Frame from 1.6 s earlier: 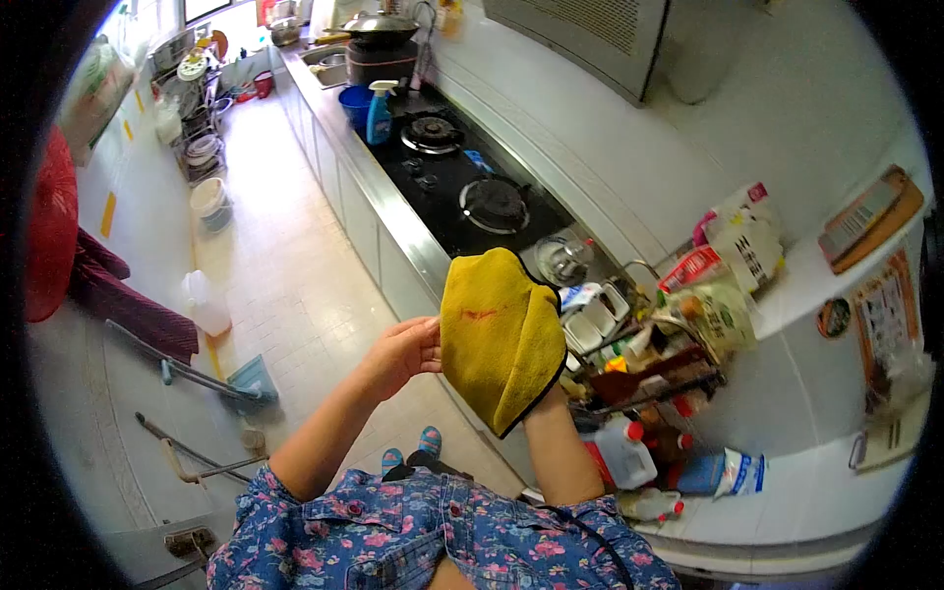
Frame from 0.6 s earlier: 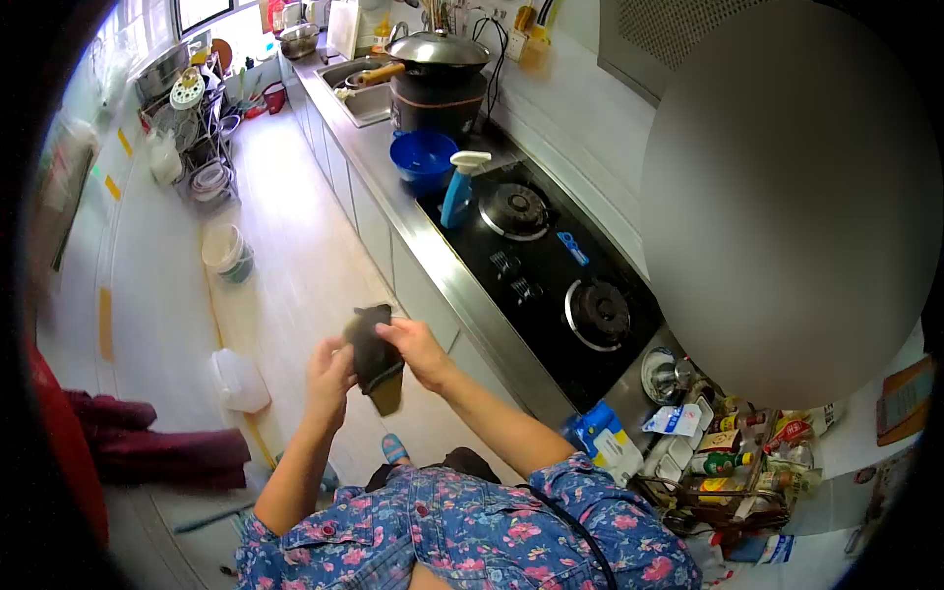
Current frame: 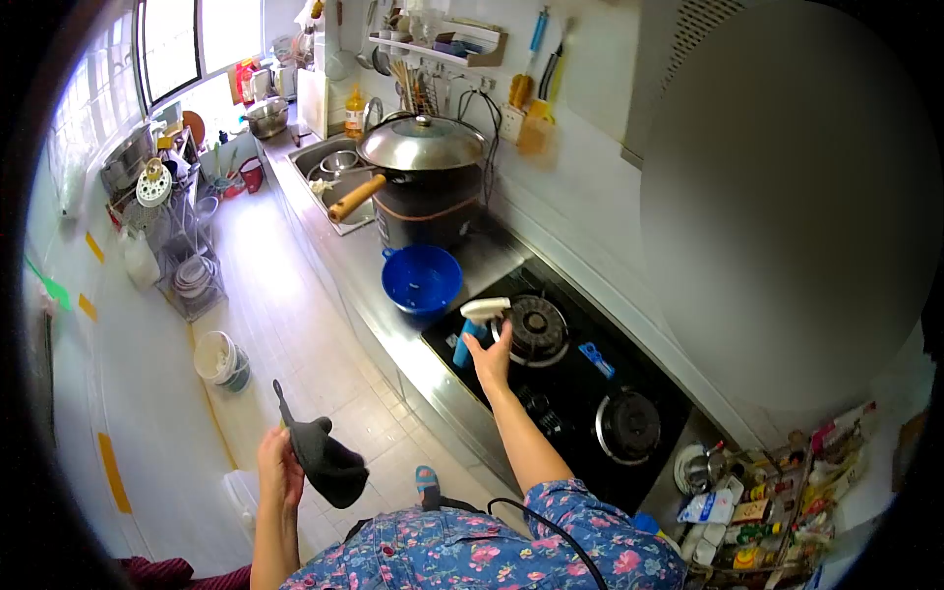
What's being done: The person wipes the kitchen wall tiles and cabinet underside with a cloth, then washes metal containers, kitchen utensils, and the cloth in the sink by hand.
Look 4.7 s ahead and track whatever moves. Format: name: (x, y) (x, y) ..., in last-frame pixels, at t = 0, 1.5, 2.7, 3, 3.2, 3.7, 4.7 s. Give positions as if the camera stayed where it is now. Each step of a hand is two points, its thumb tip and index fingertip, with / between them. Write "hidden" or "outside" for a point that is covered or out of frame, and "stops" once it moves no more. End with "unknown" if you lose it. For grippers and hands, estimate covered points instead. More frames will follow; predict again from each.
yellow and dark grey cloth: (327, 460) (216, 237) (245, 130) (257, 124) (266, 121) (273, 116) (294, 82)
blue spray bottle: (472, 335) (279, 264) (339, 113) (364, 119) stops
left hand: (284, 431)/(290, 430) (201, 224)/(206, 220) (241, 128)/(244, 126) (250, 121)/(252, 119) (257, 120)/(260, 117) (267, 114)/(270, 113) (295, 70)/(302, 66)
right hand: (466, 333)/(506, 319) (264, 239)/(279, 235) (336, 92)/(348, 94) (362, 100)/(372, 104) (366, 105)/(376, 110) (362, 114)/(372, 110) (306, 86)/(299, 84)

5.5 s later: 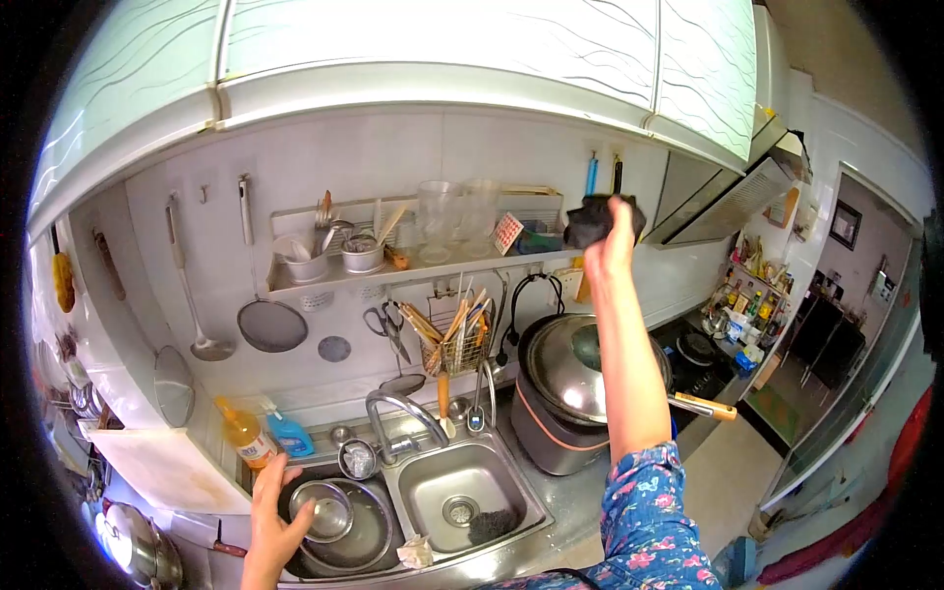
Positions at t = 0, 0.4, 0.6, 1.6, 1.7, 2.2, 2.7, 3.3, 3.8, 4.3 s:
yellow and dark grey cloth: (596, 221) (588, 148) (559, 153) (480, 137) (479, 138) (438, 137) (339, 142) (435, 134) (506, 138) (544, 138)
left hand: (308, 509)/(280, 458) (329, 519)/(295, 486) (326, 521)/(292, 494) (253, 544)/(235, 514) (251, 550)/(235, 517) (264, 537)/(246, 512) (248, 541)/(228, 517) (253, 535)/(236, 512) (273, 512)/(261, 492) (300, 507)/(286, 488)
right hand: (617, 199)/(607, 196) (569, 143)/(565, 145) (529, 131)/(538, 144) (422, 126)/(445, 128) (417, 129)/(445, 129) (362, 126)/(395, 130) (265, 157)/(302, 148) (363, 131)/(394, 132) (445, 126)/(477, 140) (494, 143)/(519, 150)

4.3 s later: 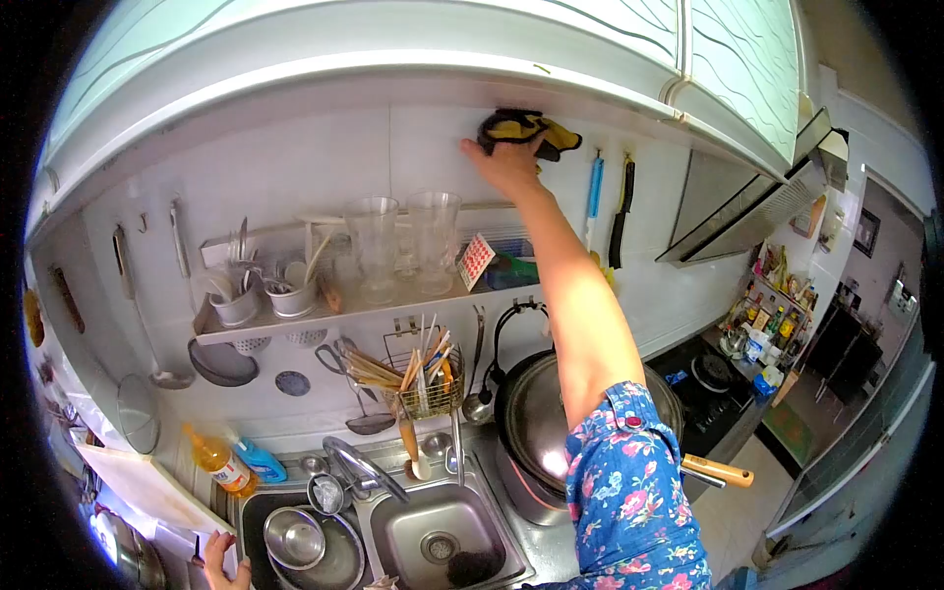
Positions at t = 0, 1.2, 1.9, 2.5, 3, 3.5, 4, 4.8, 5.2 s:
yellow and dark grey cloth: (528, 133) (502, 146) (318, 140) (192, 174) (164, 187) (104, 220) (108, 216) (126, 302) (96, 261)
left hand: (240, 559)/(228, 538) outside/(233, 579) outside/(185, 586) (180, 584)/(164, 556) (98, 376)/(75, 322) (103, 311)/(82, 267) (100, 308)/(74, 271) (128, 349)/(111, 310) (93, 340)/(72, 294)
right hand: (459, 141)/(498, 148) (447, 122)/(466, 138) (251, 147)/(282, 146) (157, 207)/(179, 181) (146, 217)/(156, 200) (108, 245)/(109, 232) (105, 238)/(100, 214) (128, 331)/(120, 317) (97, 293)/(89, 278)

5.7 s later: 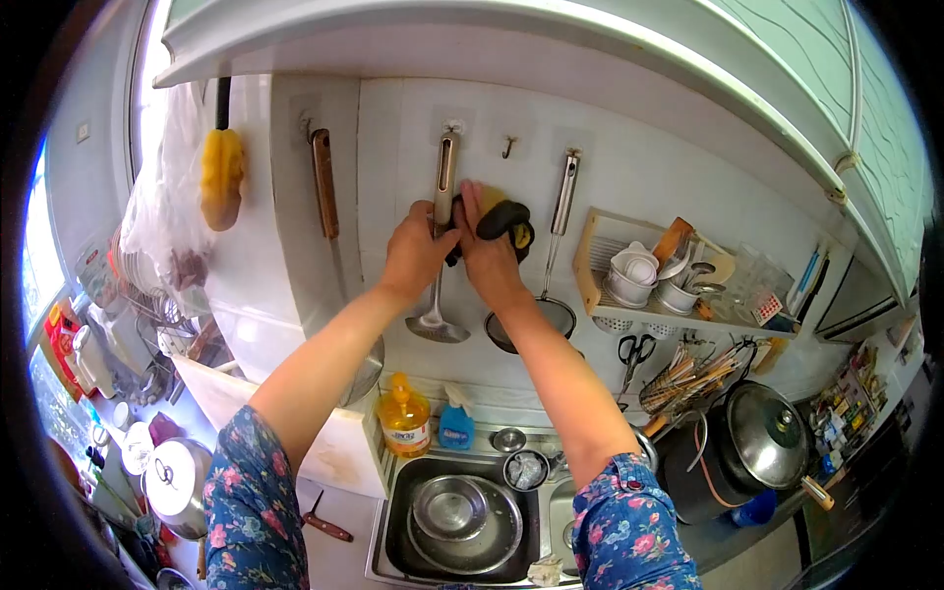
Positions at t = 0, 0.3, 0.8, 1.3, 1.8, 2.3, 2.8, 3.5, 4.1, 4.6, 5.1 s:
yellow and dark grey cloth: (499, 221) (489, 219) (462, 220) (498, 193) (473, 263) (452, 267) (400, 222) (413, 245) (414, 299) (433, 336) (476, 197)
long steel ladle: (441, 236) (422, 258) (407, 288) (399, 329) (390, 365) (378, 418) (393, 437) (387, 461) (401, 463) (397, 475) (397, 457)
left hand: (450, 233)/(433, 209) (431, 240)/(422, 231) (419, 280)/(417, 270) (409, 330)/(409, 305) (400, 369)/(402, 341) (389, 435)/(391, 404) (399, 457)/(401, 426) (391, 480)/(394, 452) (406, 477)/(407, 450) (400, 491)/(401, 464) (403, 478)/(403, 450)
right hand: (472, 240)/(464, 209) (475, 230)/(468, 206) (432, 256)/(426, 205) (479, 222)/(506, 172) (462, 272)/(496, 238) (440, 284)/(426, 250) (387, 240)/(374, 209) (413, 259)/(383, 235) (411, 314)/(383, 287) (431, 347)/(406, 323) (462, 221)/(479, 174)

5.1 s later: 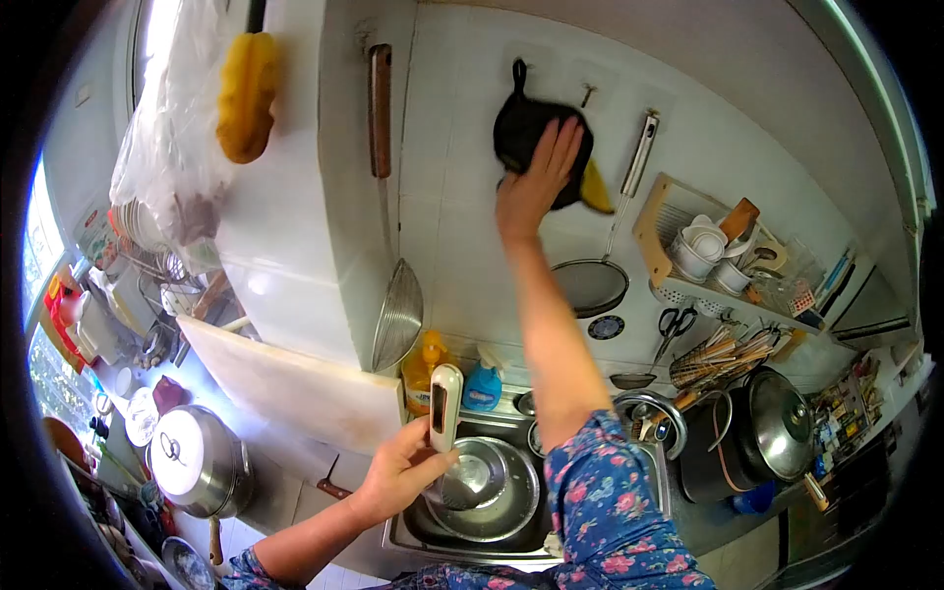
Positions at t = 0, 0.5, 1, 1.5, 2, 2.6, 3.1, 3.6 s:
yellow and dark grey cloth: (546, 145) (477, 289) (569, 159) (516, 240) (499, 287) (497, 316) (507, 350) (569, 359)
long steel ladle: (444, 434) (438, 433) (441, 434) (460, 375) (517, 190) (496, 182) (544, 188) (544, 188)
left hand: (453, 459)/(452, 425) (445, 451)/(445, 420) (450, 454)/(451, 421) (472, 394)/(474, 366) (526, 173)/(523, 173) (506, 167)/(496, 167) (618, 214)/(605, 198) (636, 184)/(631, 195)
right hand: (525, 169)/(553, 120) (451, 307)/(474, 269) (546, 168)/(570, 147) (497, 241)/(550, 230) (483, 301)/(490, 271) (489, 335)/(483, 307) (522, 365)/(523, 345) (593, 385)/(593, 354)

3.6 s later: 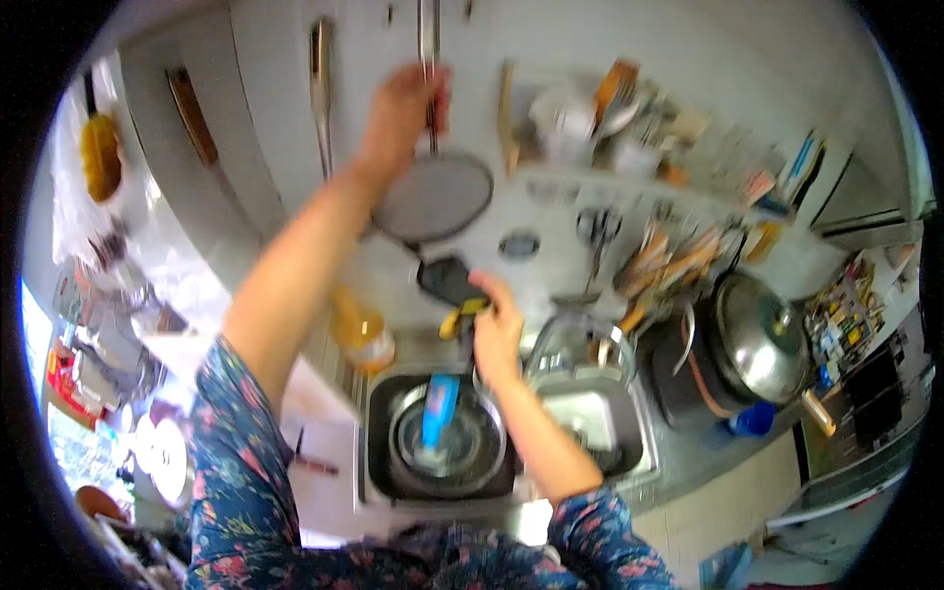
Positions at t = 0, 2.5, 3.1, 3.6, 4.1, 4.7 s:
yellow and dark grey cloth: (451, 286) (396, 198) (394, 197) (396, 176) (392, 164) (457, 227)
blue spray bottle: (438, 414) (424, 374) (419, 324) (404, 318) stops
flat mesh skimmer with steel handle: (434, 196) (333, 203) (334, 205) (334, 207) stops
left hand: (444, 74)/(449, 88) (390, 106)/(368, 102) (391, 107)/(369, 101) (387, 107)/(369, 96) (393, 102)/(373, 96) (395, 91)/(369, 109)
right hand: (487, 311)/(477, 276) (426, 375)/(440, 350) (417, 322)/(435, 302) (407, 322)/(418, 300) (376, 175)/(386, 127) (463, 225)/(466, 195)

